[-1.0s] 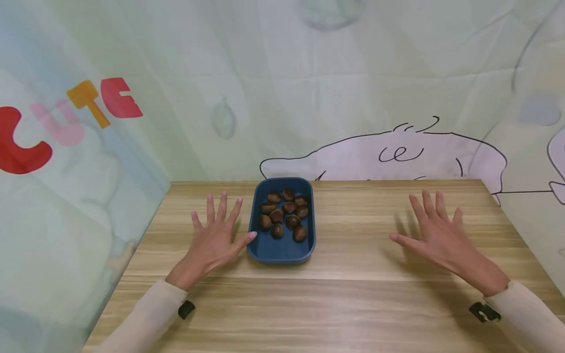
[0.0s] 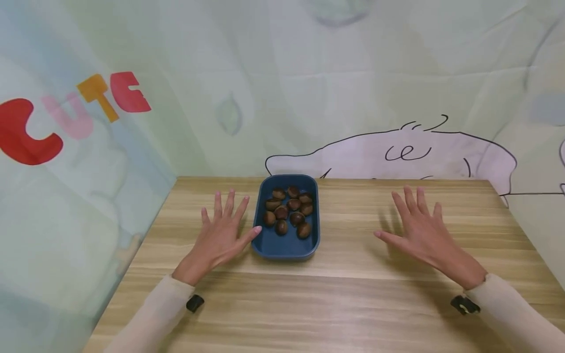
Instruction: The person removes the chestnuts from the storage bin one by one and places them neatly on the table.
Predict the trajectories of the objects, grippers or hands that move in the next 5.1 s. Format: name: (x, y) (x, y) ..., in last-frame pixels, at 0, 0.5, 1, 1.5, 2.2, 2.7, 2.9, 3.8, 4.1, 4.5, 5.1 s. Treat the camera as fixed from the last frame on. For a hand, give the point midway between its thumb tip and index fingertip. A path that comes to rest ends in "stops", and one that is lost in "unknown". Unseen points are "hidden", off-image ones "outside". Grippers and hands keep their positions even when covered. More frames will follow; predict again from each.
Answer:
brown chestnut: (282, 227) (282, 227) (282, 227) (282, 227) (282, 227) (282, 227) (282, 227) (282, 227) (281, 229) (282, 226) (296, 218)
left hand: (244, 211) (244, 209) (243, 203) (245, 202) (247, 204) (248, 205) (248, 206) (254, 222) (256, 226) stops
right hand: (373, 211) (360, 207) (344, 203) (322, 204) (295, 208) (280, 215) (275, 218) (270, 228) (270, 229) (269, 228) (286, 219)

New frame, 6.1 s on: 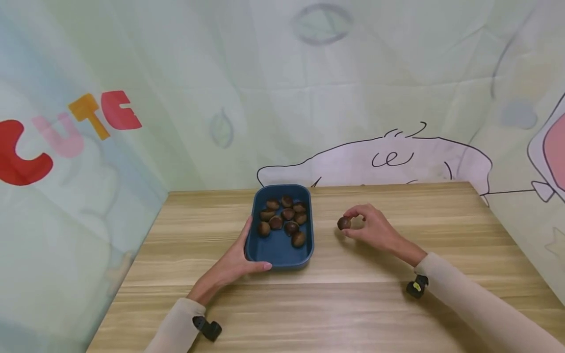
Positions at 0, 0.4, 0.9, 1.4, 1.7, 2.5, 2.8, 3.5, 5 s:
right hand: (332, 224) (337, 226) (338, 221) (331, 208) (321, 205) (298, 207) (288, 211) (276, 220) (272, 225)

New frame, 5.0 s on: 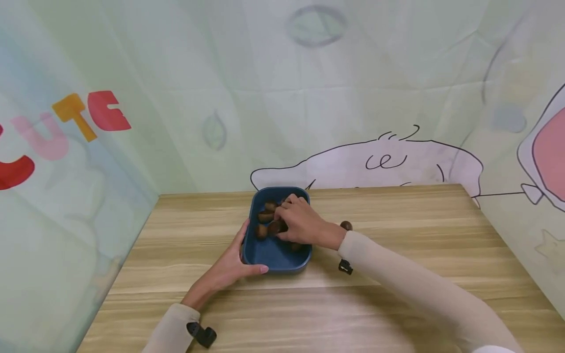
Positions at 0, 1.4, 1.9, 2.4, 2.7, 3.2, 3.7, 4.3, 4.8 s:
brown chestnut: (275, 227) (328, 219) (341, 221) (356, 224) (362, 226) stops
right hand: (266, 228) (318, 221) (332, 223) (346, 226) (352, 226) (354, 228) (352, 224) (333, 227) (309, 229)

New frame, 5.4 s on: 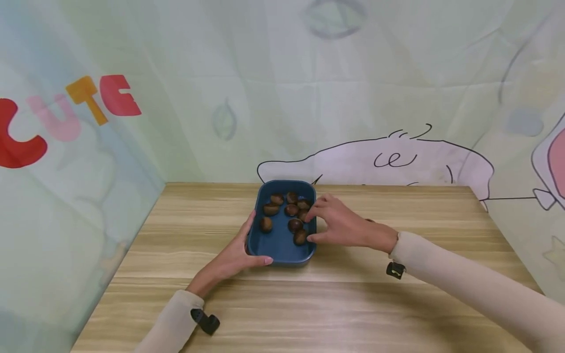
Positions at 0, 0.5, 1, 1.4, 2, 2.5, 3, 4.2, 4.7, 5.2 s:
brown chestnut: (300, 237) (300, 237) (300, 237) (299, 238) (299, 235) (312, 227) (328, 220) (372, 222) (384, 226) (387, 228)
right hand: (296, 230) (290, 235) (289, 235) (289, 238) (287, 233) (299, 226) (316, 221) (358, 220) (370, 224) (374, 225)

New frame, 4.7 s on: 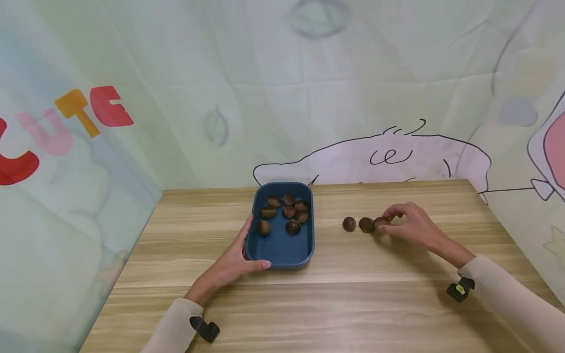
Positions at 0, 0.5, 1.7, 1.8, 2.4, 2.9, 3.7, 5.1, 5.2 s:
right hand: (368, 223) (372, 223) (369, 214) (366, 213) (332, 210) (311, 214) (291, 225) (282, 232) (282, 233)

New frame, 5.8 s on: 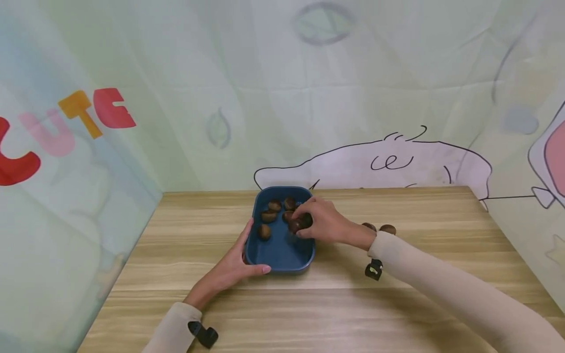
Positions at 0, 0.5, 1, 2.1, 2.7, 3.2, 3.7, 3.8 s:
dark brown chestnut: (295, 226) (321, 223) (339, 228) (387, 228) (387, 243) (386, 247) (369, 249) (366, 248)
right hand: (284, 227) (310, 223) (328, 229) (375, 228) (374, 243) (372, 248) (357, 248) (354, 248)

